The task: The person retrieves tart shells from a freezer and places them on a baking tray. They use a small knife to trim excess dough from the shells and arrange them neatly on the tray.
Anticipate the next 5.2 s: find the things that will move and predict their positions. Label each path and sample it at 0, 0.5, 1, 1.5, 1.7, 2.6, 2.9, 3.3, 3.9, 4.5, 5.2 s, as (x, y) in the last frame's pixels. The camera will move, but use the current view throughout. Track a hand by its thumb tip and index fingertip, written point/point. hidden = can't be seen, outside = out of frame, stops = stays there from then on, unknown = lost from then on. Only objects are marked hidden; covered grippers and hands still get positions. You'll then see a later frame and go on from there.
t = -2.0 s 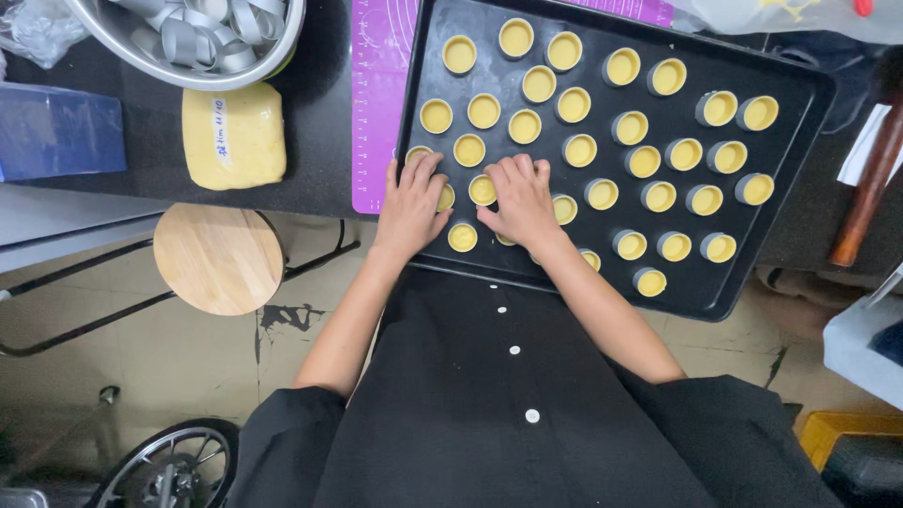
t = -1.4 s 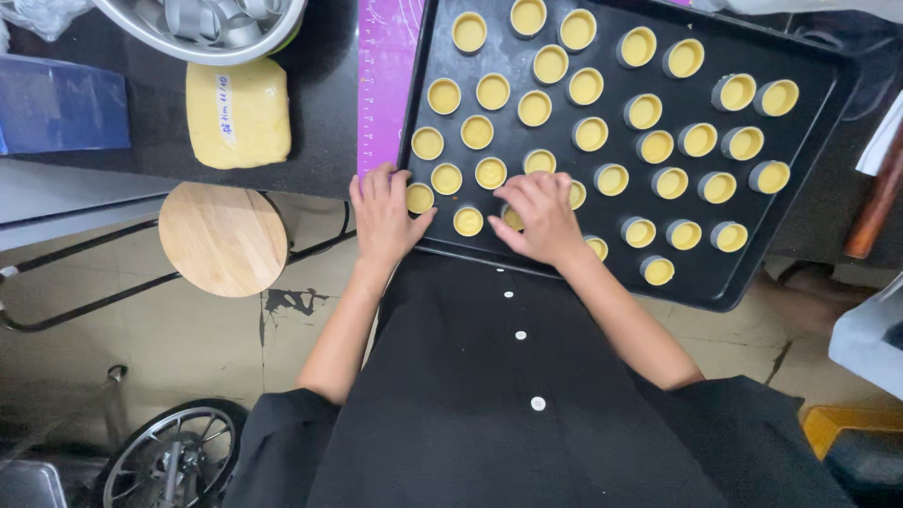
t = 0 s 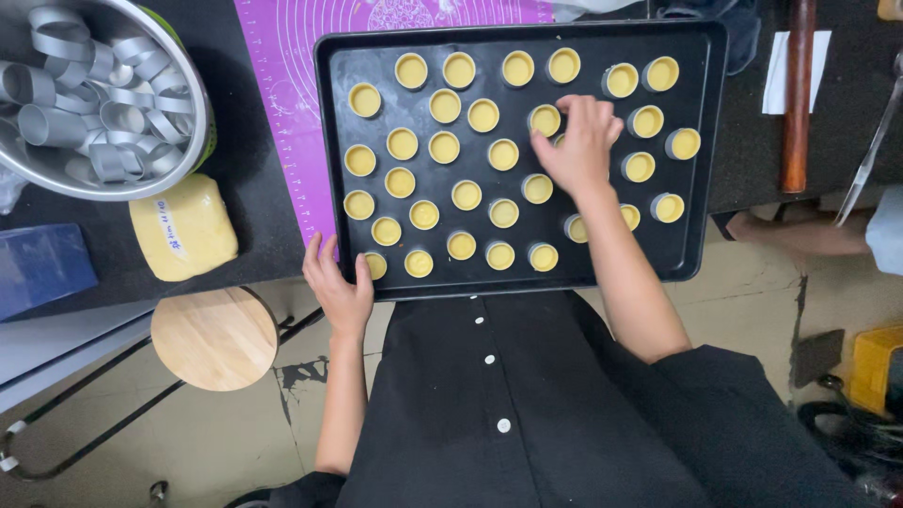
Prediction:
left hand: (364, 254)/(338, 233) (462, 140)/(476, 94) (474, 135)/(476, 90) (326, 126)/(321, 127) (326, 153)/(323, 148) (362, 159)/(360, 131) (360, 215)/(359, 195) (364, 256)/(366, 231) (391, 163)/(401, 147) (385, 235)/(389, 217) (429, 128)/(441, 121)
right hand: (529, 141)/(554, 107) (531, 139)/(547, 104) (567, 129)/(587, 100) (627, 139)/(623, 127) (717, 156)/(706, 116) (688, 290)/(688, 267) (681, 282)/(675, 265) (671, 278)/(669, 265) (661, 278)/(657, 266) (650, 253)/(663, 226) (676, 269)/(675, 256)

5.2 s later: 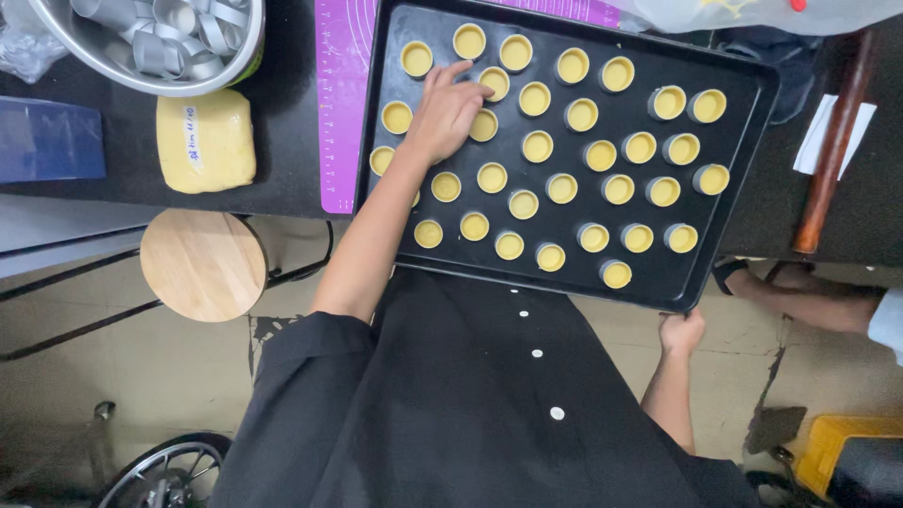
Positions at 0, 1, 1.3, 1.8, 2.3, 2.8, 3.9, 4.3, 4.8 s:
left hand: (476, 102)/(488, 99) (400, 225)/(412, 210) (372, 171)/(379, 149) (388, 115)/(401, 101) (435, 74)/(449, 38) (423, 134)/(438, 101) (518, 53)/(524, 34) (487, 95)/(495, 74) (440, 189)/(451, 159)
right hand: (674, 305)/(675, 293) (702, 294)/(699, 283) (714, 276)/(697, 268) (730, 271)/(705, 258) (716, 269)/(702, 256) stops

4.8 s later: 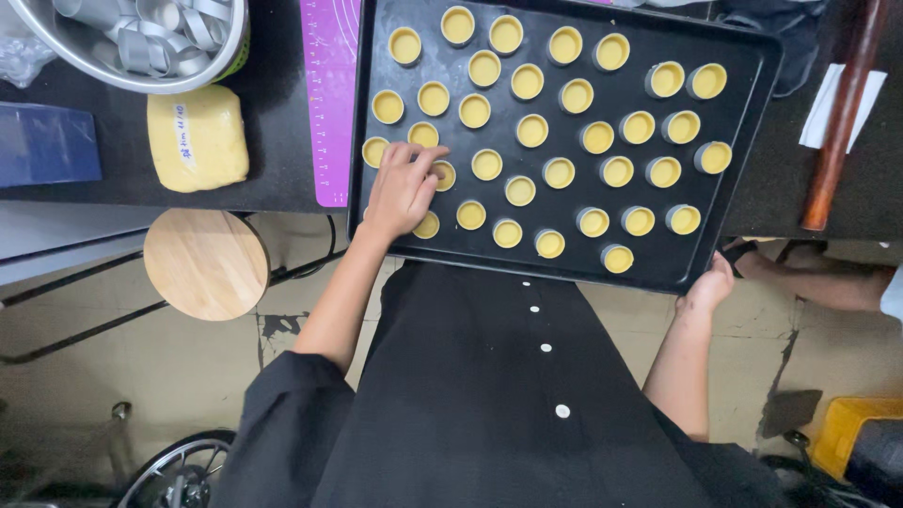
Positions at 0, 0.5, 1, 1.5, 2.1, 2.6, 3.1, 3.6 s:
left hand: (436, 178)/(445, 147) (443, 196)/(452, 167) (571, 43)/(584, 13) (485, 133)/(501, 100) (509, 169)/(530, 136) (587, 90)/(606, 56) (524, 150)/(545, 114) (513, 231)/(539, 204)

